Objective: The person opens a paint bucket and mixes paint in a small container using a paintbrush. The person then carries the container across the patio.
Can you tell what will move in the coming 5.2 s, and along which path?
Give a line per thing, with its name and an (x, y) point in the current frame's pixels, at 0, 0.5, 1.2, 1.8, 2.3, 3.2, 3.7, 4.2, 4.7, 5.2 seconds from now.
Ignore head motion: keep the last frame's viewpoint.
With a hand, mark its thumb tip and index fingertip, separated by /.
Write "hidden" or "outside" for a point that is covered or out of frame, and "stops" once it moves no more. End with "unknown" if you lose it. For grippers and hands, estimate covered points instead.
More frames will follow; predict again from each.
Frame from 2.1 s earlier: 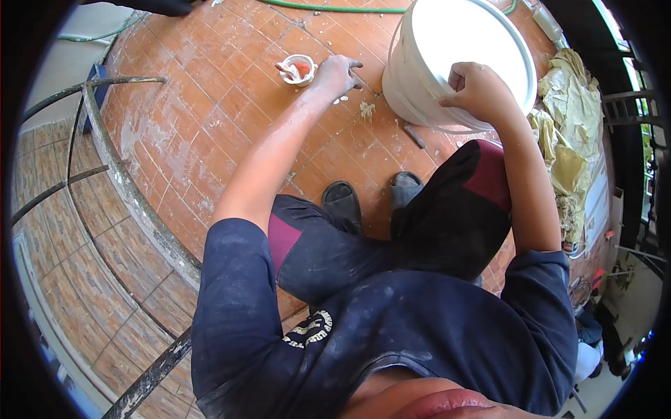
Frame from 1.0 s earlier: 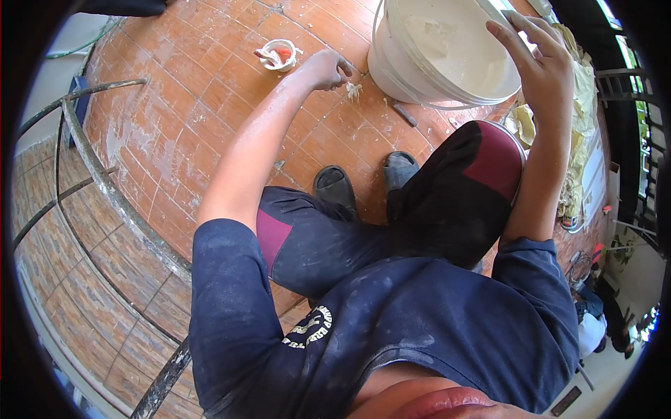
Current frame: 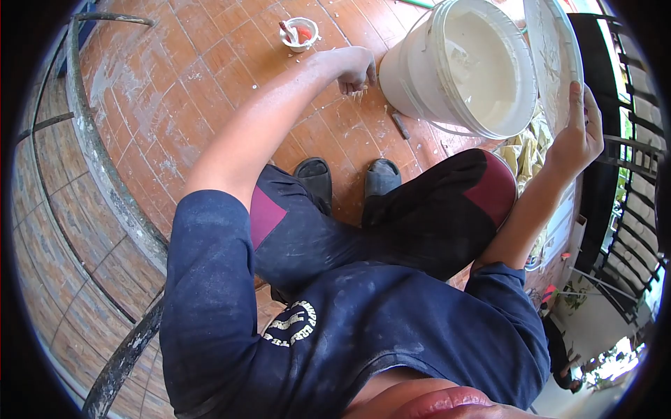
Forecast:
white round bucket lid: (554, 63) (563, 72) (557, 77) (554, 70) (546, 65) (551, 76) (554, 79) (552, 77) (545, 68) (544, 63)
left hand: (356, 87)/(371, 84) (359, 93)/(365, 81) (354, 84)/(362, 79) (347, 90)/(349, 82) (348, 86)/(348, 78) (349, 68)/(347, 63) (357, 67)/(351, 65) (357, 76)/(341, 72) (346, 79)/(343, 71) (344, 80)/(338, 78)
right hand: (575, 85)/(578, 84) (589, 94)/(587, 91) (579, 86)/(581, 86) (553, 75)/(561, 73) (544, 73)/(553, 67) stops

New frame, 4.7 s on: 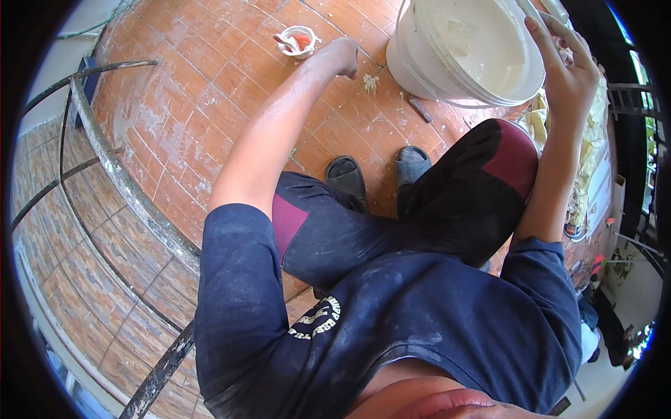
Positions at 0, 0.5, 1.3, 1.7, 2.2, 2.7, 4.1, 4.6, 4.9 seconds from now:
white round bucket lid: (533, 16) (529, 10) (530, 12) (528, 12) (525, 11) (532, 21) (536, 31) stops
left hand: (351, 76)/(346, 68) (349, 76)/(343, 76) (341, 62)/(347, 53) (352, 72)/(357, 59) (349, 68)/(355, 63) (346, 68)/(353, 64) (365, 78)/(352, 75) stops

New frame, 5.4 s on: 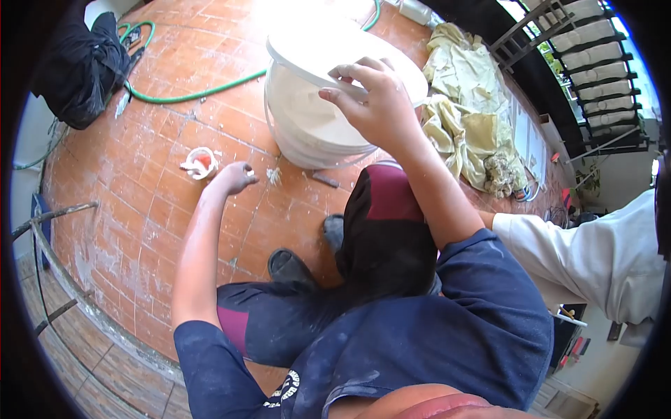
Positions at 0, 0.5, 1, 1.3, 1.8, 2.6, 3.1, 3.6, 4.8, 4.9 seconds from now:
white round bucket lid: (338, 54) (358, 23) (393, 24) (359, 43) (332, 58) (356, 83) (360, 82) (357, 85) (363, 89) (364, 87)
left hand: (258, 180)/(249, 173) (258, 181)/(249, 174) (258, 183)/(250, 178) (257, 182)/(248, 177) (253, 184)/(247, 179) (253, 197)/(251, 192) (252, 202)/(250, 200) (253, 200)/(249, 199) (244, 202)/(234, 200) (245, 202)/(236, 202)
right hand: (330, 95)/(337, 78) (366, 59)/(375, 45) (423, 40)/(427, 36) (425, 38)/(418, 34) (353, 93)/(358, 74) (334, 139)/(328, 131) (330, 137)/(326, 133) (317, 139)/(314, 131) (321, 132)/(321, 124) (325, 132)/(323, 123)

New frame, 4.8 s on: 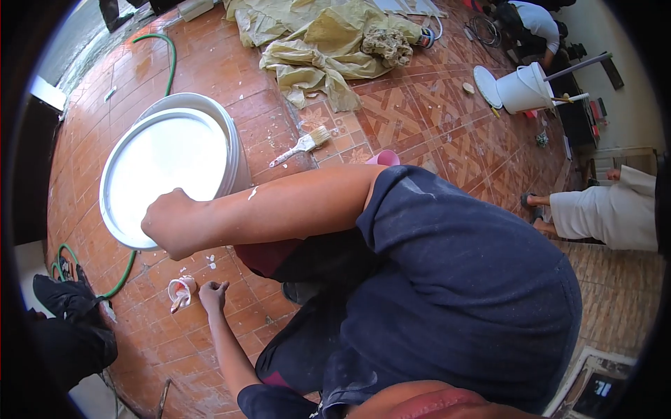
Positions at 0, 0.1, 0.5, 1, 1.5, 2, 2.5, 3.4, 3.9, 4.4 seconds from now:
white round bucket lid: (165, 176) (161, 176) (110, 210) (127, 179) (118, 178) (116, 168) (109, 256) (137, 251) (131, 249) (129, 245)
left hand: (226, 284)/(220, 290) (226, 284)/(222, 289) (227, 287)/(224, 285) (228, 289)/(224, 292) (232, 296)/(231, 291) (229, 296)/(229, 297) (230, 287)/(228, 288) (213, 306)/(201, 311) (191, 288)/(172, 306) (190, 286)/(174, 301)
right hand: (177, 241)/(173, 233) (177, 240)/(172, 232) (138, 179)/(136, 166) (133, 133)/(143, 110) (142, 128)/(150, 111) (142, 124)/(157, 94) (152, 202)/(137, 200) (199, 226)/(188, 214) stops

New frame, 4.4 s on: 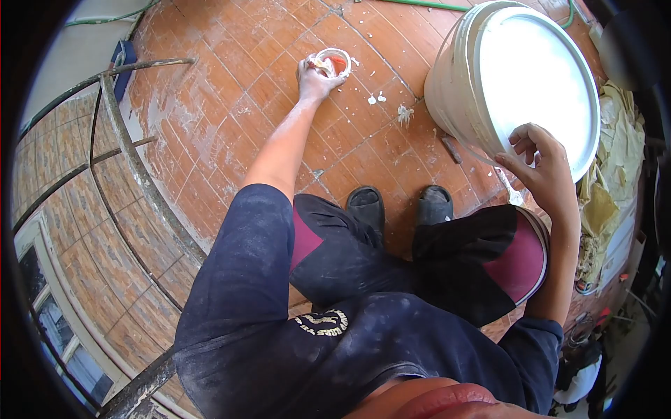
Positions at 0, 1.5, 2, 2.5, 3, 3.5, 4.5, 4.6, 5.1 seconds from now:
white round bucket lid: (538, 92) (507, 184) stops
small paint-stained plastic cup: (332, 66) (247, 41) (251, 67) (386, 90) (370, 79) (318, 62) (276, 88) (274, 95) (296, 78)
wooden paintbrush with red-tipped handle: (321, 65) (130, 22) (137, 109) (325, 170) (485, 230) hidden (301, 66) (291, 83) (437, 27)
left hand: (345, 79)/(315, 58) (173, 76)/(191, 2) (281, 163)/(196, 61) (413, 160)/(340, 62) (397, 150)/(291, 59) (378, 111)/(288, 27) (334, 127)/(229, 77) (314, 137)/(215, 97) (349, 138)/(236, 78)
right hand: (504, 159)/(518, 145) (521, 161)/(532, 155) (540, 152)/(557, 134) (337, 167)/(304, 101) unknown

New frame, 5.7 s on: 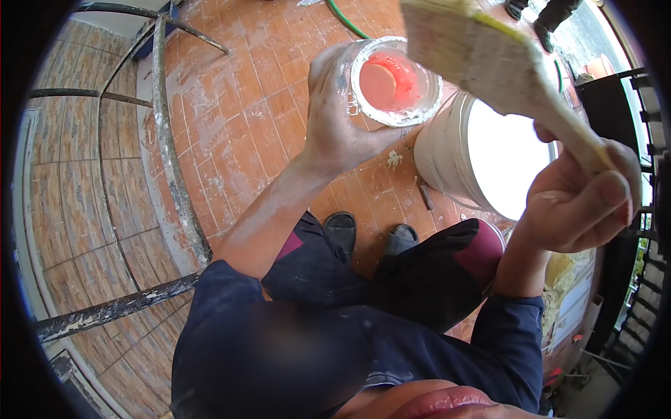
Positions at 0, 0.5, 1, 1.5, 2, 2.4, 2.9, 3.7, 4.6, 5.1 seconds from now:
small paint-stained plastic cup: (392, 83) (378, 73) (384, 95) (384, 92) (356, 90) (272, 109) (282, 104) (301, 86) (356, 82) (350, 78)
wooden paintbrush with red-tipped handle: (508, 79) (443, 88) (415, 106) (425, 98) (415, 77) (299, 94) (334, 80) (356, 62) (422, 56) (421, 60)
left hand: (415, 124)/(382, 52) (401, 107)/(366, 44) (406, 113)/(386, 56) (402, 110)/(378, 52) (394, 123)/(352, 61) (316, 134)/(254, 88) (325, 125)/(264, 85) (343, 106)/(290, 59) (388, 115)/(336, 52) (382, 109)/(338, 50)
right hand: (609, 164)/(594, 120) (490, 100)/(501, 80) (474, 73)/(475, 64) (512, 67)/(507, 57) (493, 67)/(487, 49) (343, 45)/(350, 40) (388, 43)/(379, 36) (415, 32)/(403, 28) (491, 43)/(473, 38) (489, 48)/(472, 42)

